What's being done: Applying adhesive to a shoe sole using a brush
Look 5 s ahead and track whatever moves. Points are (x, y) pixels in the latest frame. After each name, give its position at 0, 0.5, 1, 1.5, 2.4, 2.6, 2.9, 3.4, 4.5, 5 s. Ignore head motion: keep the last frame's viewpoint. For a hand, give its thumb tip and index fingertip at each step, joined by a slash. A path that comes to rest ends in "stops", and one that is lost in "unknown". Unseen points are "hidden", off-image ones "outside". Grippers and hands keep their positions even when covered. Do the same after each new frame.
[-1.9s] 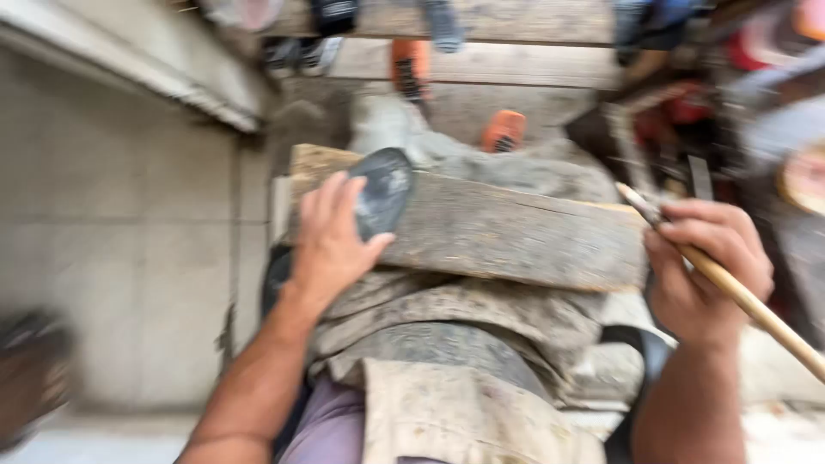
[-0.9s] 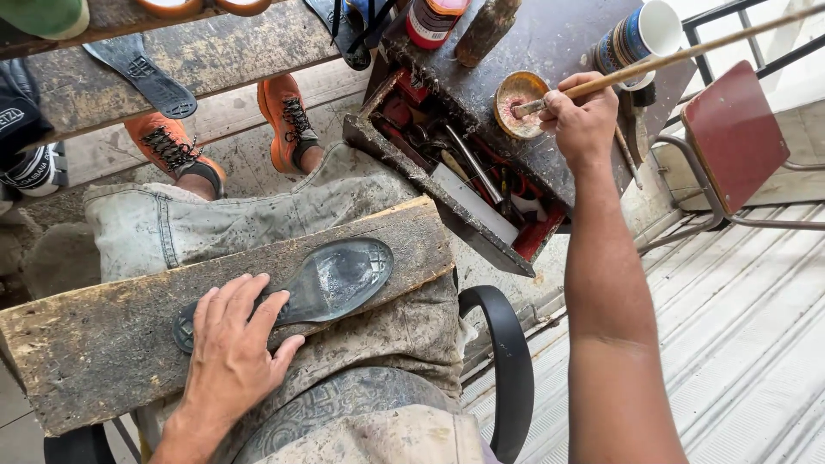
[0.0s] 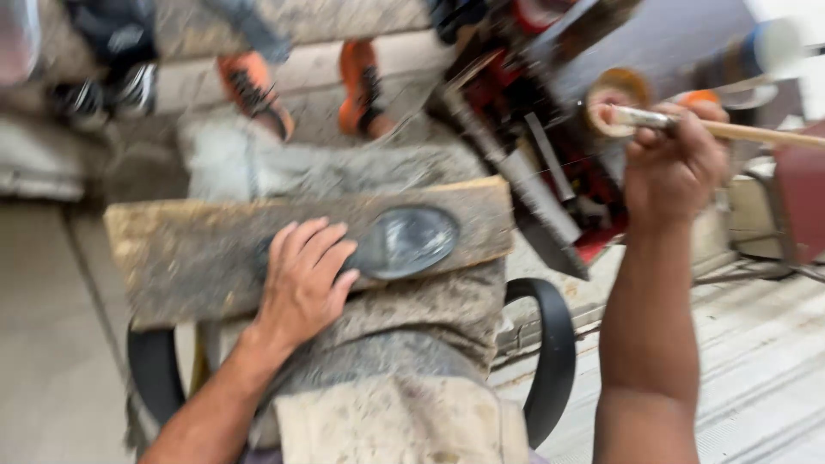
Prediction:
long wooden-handled brush: (735, 131) (529, 297) (543, 313) (565, 209) (566, 252) (534, 241) (552, 242) (572, 246) (530, 280) (787, 119)
left hand: (353, 273)/(351, 248) (363, 277)/(355, 251) (360, 274)/(352, 256) (361, 273)/(351, 261) (359, 273)/(350, 261) (361, 274)/(351, 262) (362, 272)/(351, 261) (361, 272)/(350, 261) (364, 271)/(355, 262) (371, 279)/(358, 251)
right hand: (681, 114)/(698, 116) (418, 245)/(418, 249) (435, 237)/(430, 247) (461, 234)/(469, 234) (433, 214)/(441, 220) (396, 235)/(406, 237) (434, 211)/(437, 222) (453, 230)/(459, 235) (446, 250)/(447, 255) (641, 104)/(653, 105)

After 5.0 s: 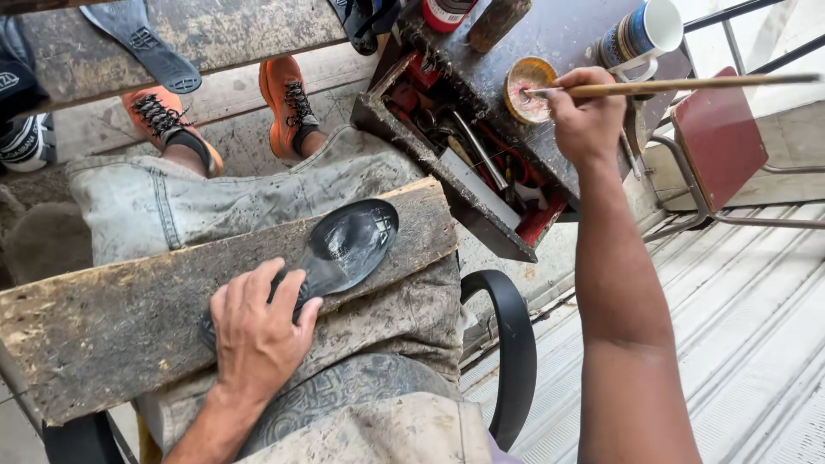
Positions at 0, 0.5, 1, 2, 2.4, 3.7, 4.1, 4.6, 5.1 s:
long wooden-handled brush: (670, 85) (670, 49) (498, 163) (471, 148) (465, 139) (465, 149) (508, 203) (502, 223) (490, 200)
left hand: (318, 302)/(298, 276) (309, 304)/(295, 282) (302, 298)/(292, 285) stops
right hand: (548, 88)/(558, 87) (562, 58)/(567, 71) (423, 212)/(437, 187) (372, 207)/(388, 194) (377, 234)/(388, 222) (362, 256)/(380, 251) (370, 211)/(385, 210) (347, 220)/(358, 223) (355, 233)/(366, 234)

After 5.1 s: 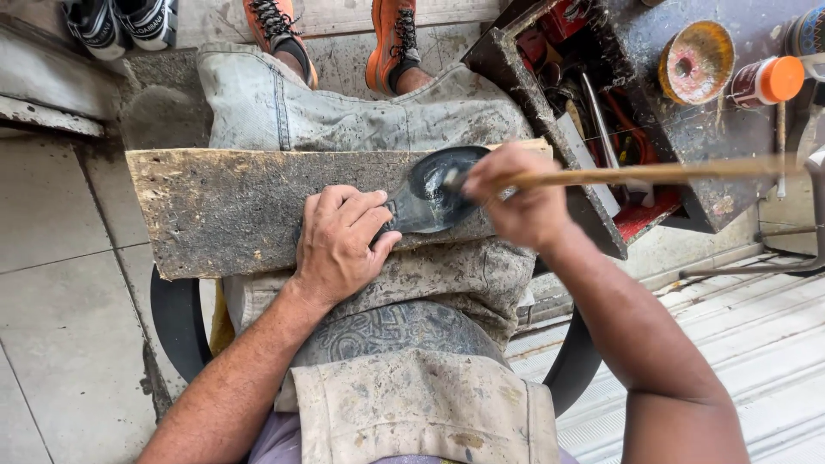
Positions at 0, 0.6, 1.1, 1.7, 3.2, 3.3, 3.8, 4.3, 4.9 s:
long wooden-handled brush: (632, 174) outside outside outside (597, 133) (591, 154) (598, 141) (597, 172) (632, 168)
right hand: (466, 177)/(478, 180) (710, 84)/(727, 89) (723, 57)/(743, 54) outside (460, 217)/(464, 220) (434, 228)/(441, 229) (484, 207)/(489, 202) (459, 242)/(463, 244) (499, 177)/(509, 179)

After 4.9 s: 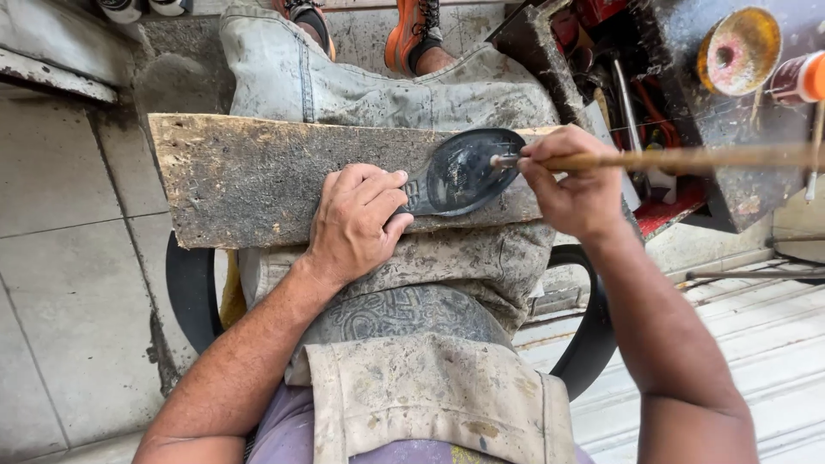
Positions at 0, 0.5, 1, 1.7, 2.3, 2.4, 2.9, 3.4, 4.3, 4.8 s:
black rubber shoe sole: (424, 191) (435, 191) (458, 193) (476, 193) (454, 179) (455, 182) stops
long wooden-handled brush: (664, 159) (700, 183) (426, 283) (433, 281) stops
grimy brown squeeze bottle: outside outside outside outside outside outside outside (798, 72) (811, 70) (808, 76)
left hand: (414, 215)/(401, 204) (416, 216)/(405, 206) (418, 216)/(407, 186) (406, 209)/(389, 177) (398, 210)/(363, 158) (399, 209)/(366, 159) (404, 210)/(367, 161) (398, 208)/(363, 163) (403, 212)/(367, 169) (402, 212)/(367, 171)
right hand: (524, 161)/(534, 164) (501, 183)/(506, 195) (495, 270)/(497, 274) (768, 94)/(792, 80) outside outside outside (792, 97)/(800, 56) (799, 98)/(805, 66) (803, 100)/(817, 54)

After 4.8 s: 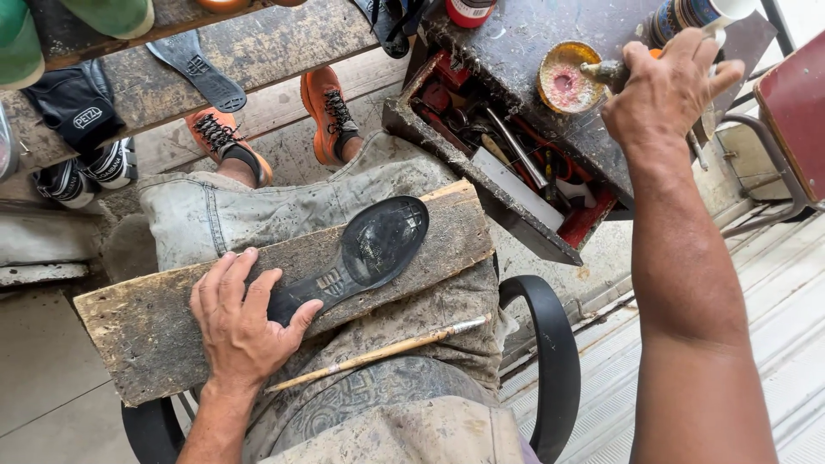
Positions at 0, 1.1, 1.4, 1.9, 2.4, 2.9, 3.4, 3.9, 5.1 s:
black rubber shoe sole: (343, 272) (338, 267) (326, 275) (330, 272) (340, 273) (376, 255) (367, 256) (364, 259) (364, 265)
long wooden-handled brush: (380, 353) (380, 353) (380, 353) (376, 352) (555, 264) (748, 77) (708, 39) (596, 131) (498, 204)
grimy brown squeeze bottle: (628, 75) outside outside outside outside outside outside hidden hidden
left hand: (319, 302)/(277, 277) (317, 302)/(275, 277) (291, 286)/(258, 250) (286, 188)/(191, 124) (342, 329)/(294, 267) (372, 300)/(346, 261) (155, 290)/(240, 252) (310, 308)/(282, 268) (324, 323)/(295, 271)
right hand: (641, 91)/(630, 55) outside (539, 60)/(565, 30) (440, 342)/(441, 331) (616, 289)/(614, 278) (615, 81)/(627, 74) (590, 65)/(606, 61) (575, 118)/(596, 121) (385, 234)/(394, 230)

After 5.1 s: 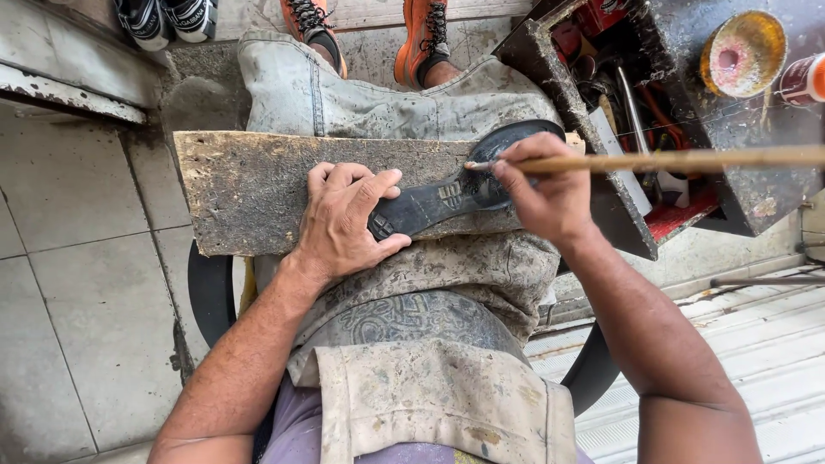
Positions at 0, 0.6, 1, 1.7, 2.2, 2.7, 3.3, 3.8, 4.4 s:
long wooden-handled brush: (651, 161) (654, 124) (662, 121) (691, 113) (719, 141) (692, 158) (650, 168) (659, 132) (605, 131)
right hand: (496, 163)/(508, 161) (500, 199)/(506, 196) (511, 181)/(518, 178) (559, 165)/(562, 160) (576, 129)/(583, 135) (538, 143)/(553, 146) (483, 168)/(498, 169) (514, 159)/(527, 158) (586, 121)/(576, 134)

